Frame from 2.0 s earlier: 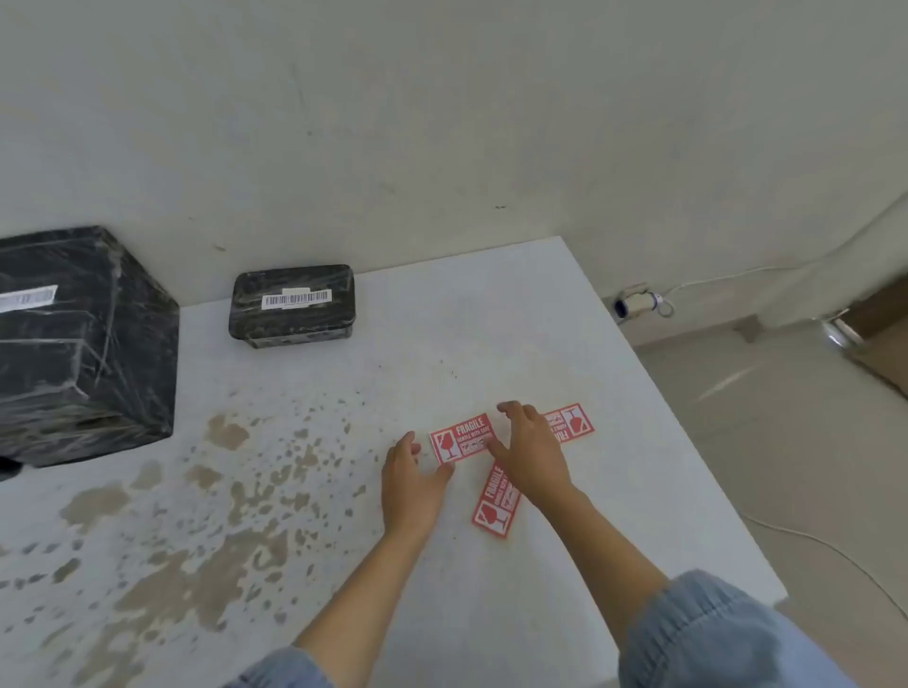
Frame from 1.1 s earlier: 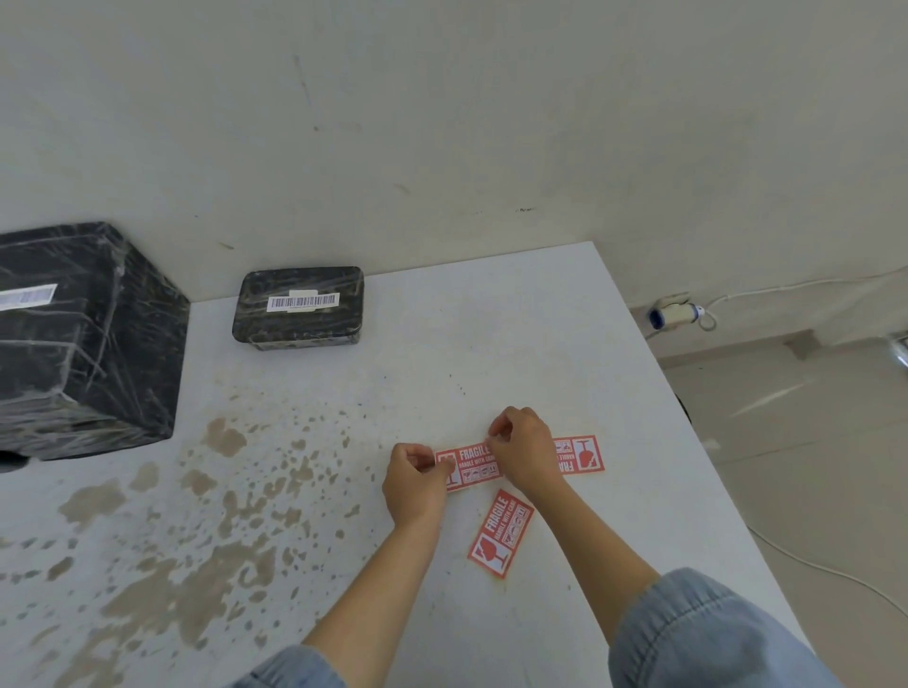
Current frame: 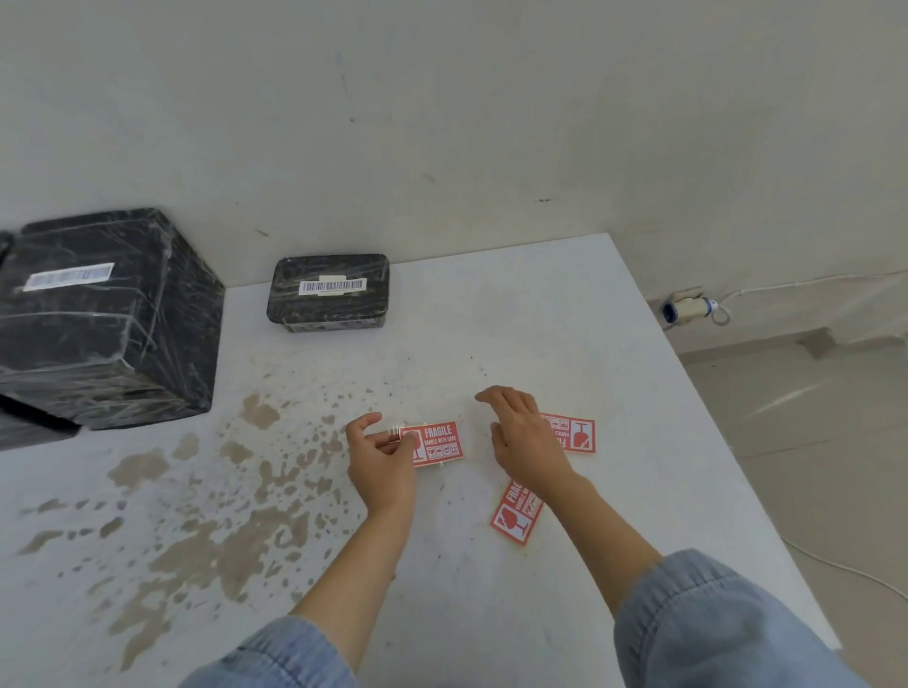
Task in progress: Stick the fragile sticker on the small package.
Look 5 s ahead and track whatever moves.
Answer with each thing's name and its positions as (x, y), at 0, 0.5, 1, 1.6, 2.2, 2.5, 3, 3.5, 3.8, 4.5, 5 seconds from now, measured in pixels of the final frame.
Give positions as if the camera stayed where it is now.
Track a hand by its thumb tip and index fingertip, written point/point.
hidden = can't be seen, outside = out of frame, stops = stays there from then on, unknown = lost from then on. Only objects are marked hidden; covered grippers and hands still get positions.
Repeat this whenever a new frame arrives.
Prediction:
red fragile sticker: (428, 444) (400, 418) (357, 314) (365, 327) (338, 440) (304, 430) (257, 431) (278, 416) (297, 424) (290, 421) (266, 370)
small black wrapped package: (329, 291) (329, 291) (329, 291) (319, 324) (281, 469) (265, 481) (270, 480) (270, 480) (266, 479) (267, 478) (242, 444)
left hand: (408, 437)/(381, 415) (370, 402)/(346, 385) (270, 310)/(263, 315) (291, 349)/(271, 349) (236, 512)/(222, 489) (212, 478)/(184, 448) (239, 434)/(209, 403) (239, 428)/(209, 400) (213, 466)/(208, 430) (261, 542)/(220, 430) (194, 421)/(207, 438)
right hand: (497, 424)/(479, 395) (407, 400)/(427, 372) (364, 319)/(364, 316) (372, 331)/(374, 331) (349, 440)/(350, 441) (312, 430)/(311, 425) (298, 411)/(323, 384) (299, 411)/(299, 419) (309, 416)/(324, 418) (310, 421)/(305, 425) (281, 378)/(278, 376)

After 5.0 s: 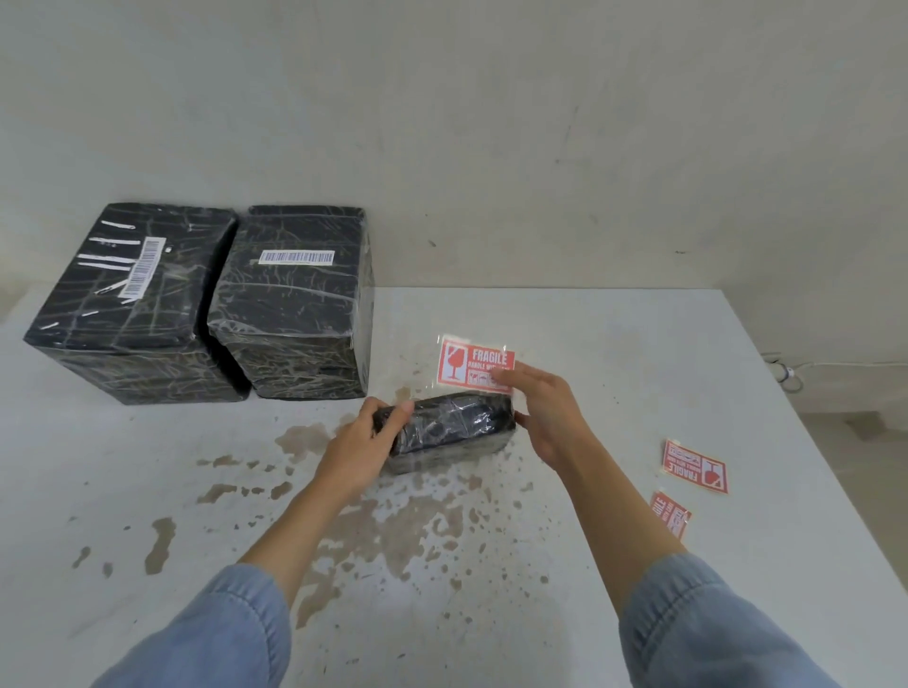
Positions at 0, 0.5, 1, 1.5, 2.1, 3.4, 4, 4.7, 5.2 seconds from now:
red fragile sticker: (477, 366) (458, 406) (453, 419) stops
left hand: (408, 402)/(395, 420) (386, 399)/(390, 404) (378, 414)/(387, 412) (375, 410)/(383, 407) (375, 411)/(380, 405) (435, 416)/(386, 408) stops
right hand: (491, 375)/(484, 374) (474, 406)/(476, 412) (471, 415)/(476, 423) (471, 416)/(474, 429) (470, 416)/(473, 423) (469, 415)/(474, 427) (473, 414)/(478, 430) (443, 436)/(511, 401) (477, 427)/(509, 409)

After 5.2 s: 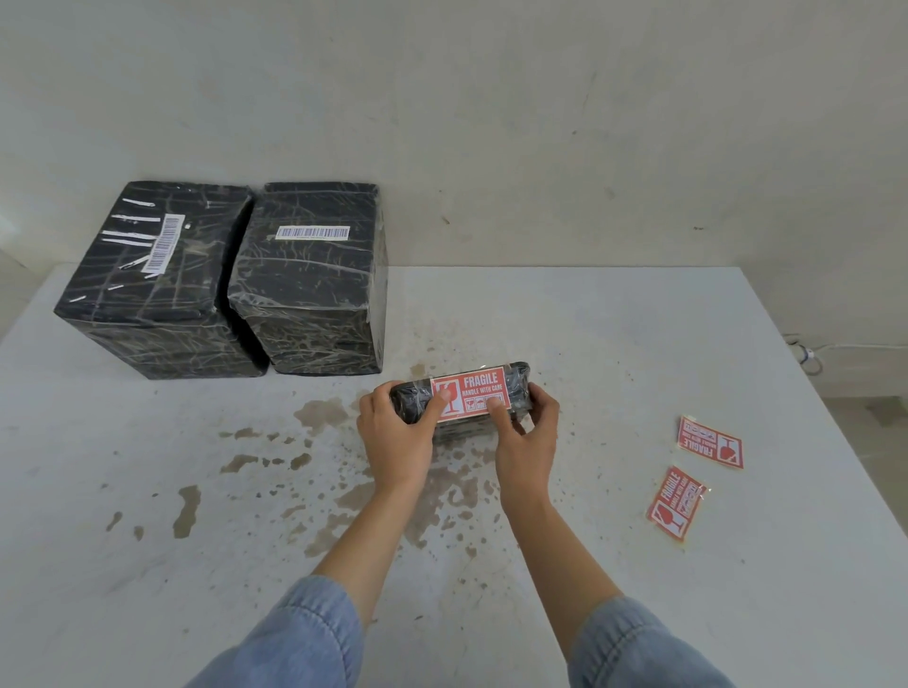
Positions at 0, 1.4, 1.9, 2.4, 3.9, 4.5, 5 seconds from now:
left hand: (444, 388)/(402, 381) (449, 362)/(403, 373) (450, 359)/(401, 372) (420, 361)/(402, 372) (457, 369)/(459, 359) (445, 366)/(445, 369) (440, 369)/(430, 373)
right hand: (492, 399)/(523, 382) (473, 372)/(526, 374) (470, 358)/(526, 380) (510, 354)/(520, 377) (496, 371)/(498, 360) (488, 371)/(457, 360) (492, 372)/(491, 369)

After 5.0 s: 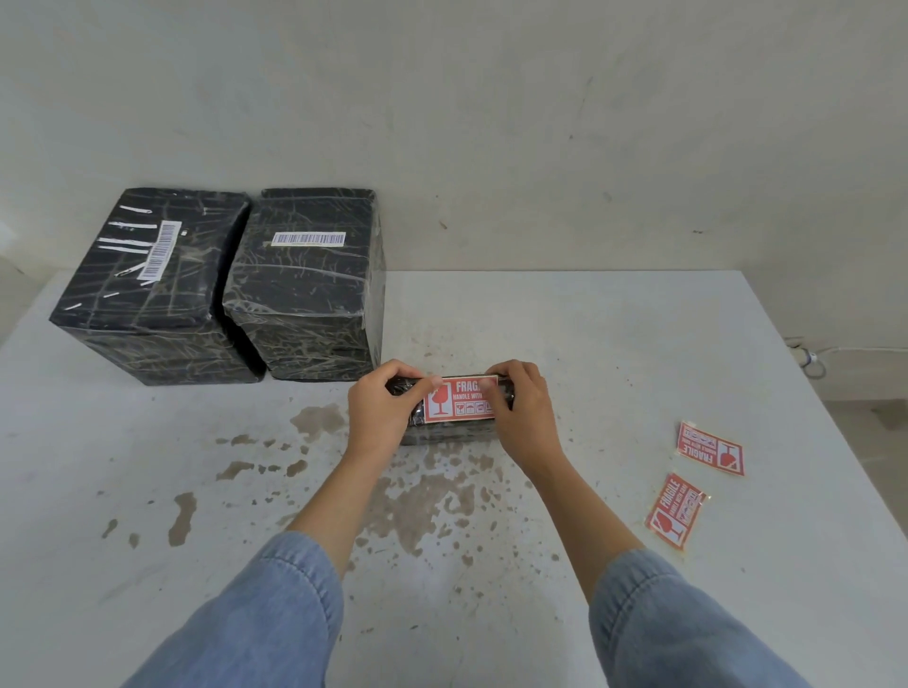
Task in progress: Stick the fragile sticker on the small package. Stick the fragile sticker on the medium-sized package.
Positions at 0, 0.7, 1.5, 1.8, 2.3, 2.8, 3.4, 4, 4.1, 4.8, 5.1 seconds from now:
red fragile sticker: (460, 399) (468, 430) (501, 329) (502, 335) (503, 344) stops
red fragile sticker: (677, 511) (677, 511) (677, 511) (677, 511) (677, 511) (677, 511) (673, 508) (560, 440) (519, 422) (326, 253) (328, 254)
small black wrapped package: (451, 407) (463, 430) (499, 301) (499, 308) stops
left hand: (435, 376)/(426, 380) (422, 404)/(396, 401) (463, 313)/(447, 300) (466, 331)/(445, 313) (559, 401)/(529, 377) (674, 512)/(646, 478) (681, 512)/(652, 483) (547, 443)/(546, 438) (482, 419)/(476, 413) (251, 266)/(237, 244) (261, 269)/(238, 240)
right hand: (488, 379)/(487, 376) (517, 393)/(517, 417) (540, 307)/(552, 296) (538, 325)/(554, 307) (637, 404)/(636, 393) (695, 498)/(698, 468) (693, 482)/(701, 483) (575, 438)/(583, 440) (526, 415)/(534, 419) (339, 259)/(332, 263) (339, 261)/(335, 266)

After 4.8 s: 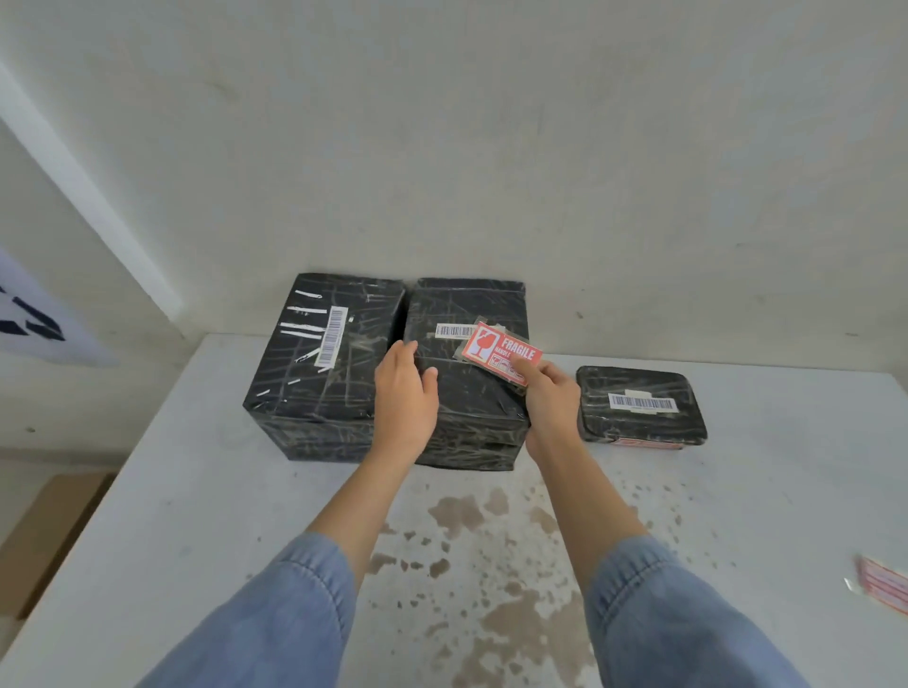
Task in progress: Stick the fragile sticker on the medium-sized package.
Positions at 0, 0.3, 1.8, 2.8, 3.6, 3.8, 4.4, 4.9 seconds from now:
red fragile sticker: (501, 355) (499, 354) (514, 382) (504, 378) (502, 386) stops
medium black wrapped package: (465, 372) (467, 372) (504, 469) stops
left hand: (428, 363)/(410, 338) (434, 365)/(409, 333) (461, 398)/(449, 382) (476, 372)/(471, 384) (474, 381)/(470, 392) (476, 382)/(469, 390) (469, 388)/(423, 357) (462, 387)/(424, 358)
right hand: (512, 361)/(510, 367) (509, 361)/(509, 368) (515, 376)/(526, 392) (518, 370)/(527, 382) (524, 379)/(529, 388) (525, 379)/(530, 388) (511, 385)/(510, 370) (481, 398)/(462, 360)

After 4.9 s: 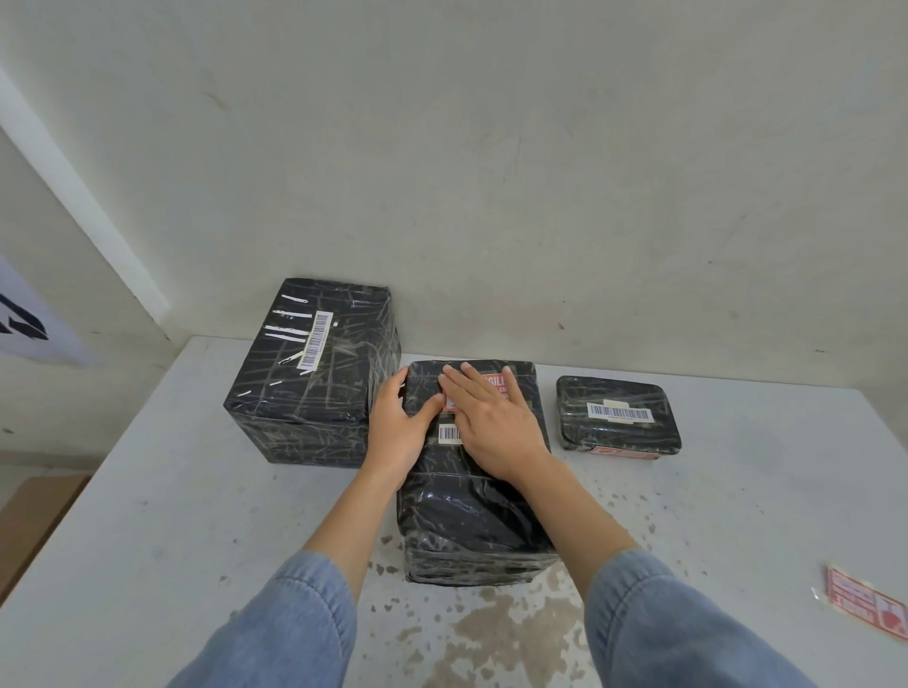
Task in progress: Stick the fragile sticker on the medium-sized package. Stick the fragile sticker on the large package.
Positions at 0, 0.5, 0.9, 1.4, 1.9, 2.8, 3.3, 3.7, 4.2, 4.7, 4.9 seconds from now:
red fragile sticker: (474, 392) (478, 392) (477, 391) (478, 392) (477, 391) (481, 394) (480, 316) stops
medium black wrapped package: (475, 472) (475, 472) (475, 472) (475, 472) (475, 472) (477, 476) (471, 386) (467, 379) stops
left hand: (441, 391)/(406, 363) (442, 393)/(454, 362) (448, 403)/(443, 364) (441, 401)/(442, 362) (444, 403)/(441, 363) (463, 537)/(406, 481) (444, 400)/(404, 379) (539, 445)/(530, 412) (822, 626)/(787, 580) (848, 600)/(814, 566) (854, 605)/(842, 586)
right hand: (460, 403)/(442, 366) (485, 408)/(500, 364) (495, 424)/(503, 379) (464, 419)/(454, 380) (461, 412)/(479, 366) (517, 553)/(561, 470) (505, 427)/(543, 379) (578, 468)/(588, 441) (895, 617)/(894, 595) (892, 612)/(892, 578) (897, 615)/(890, 580)

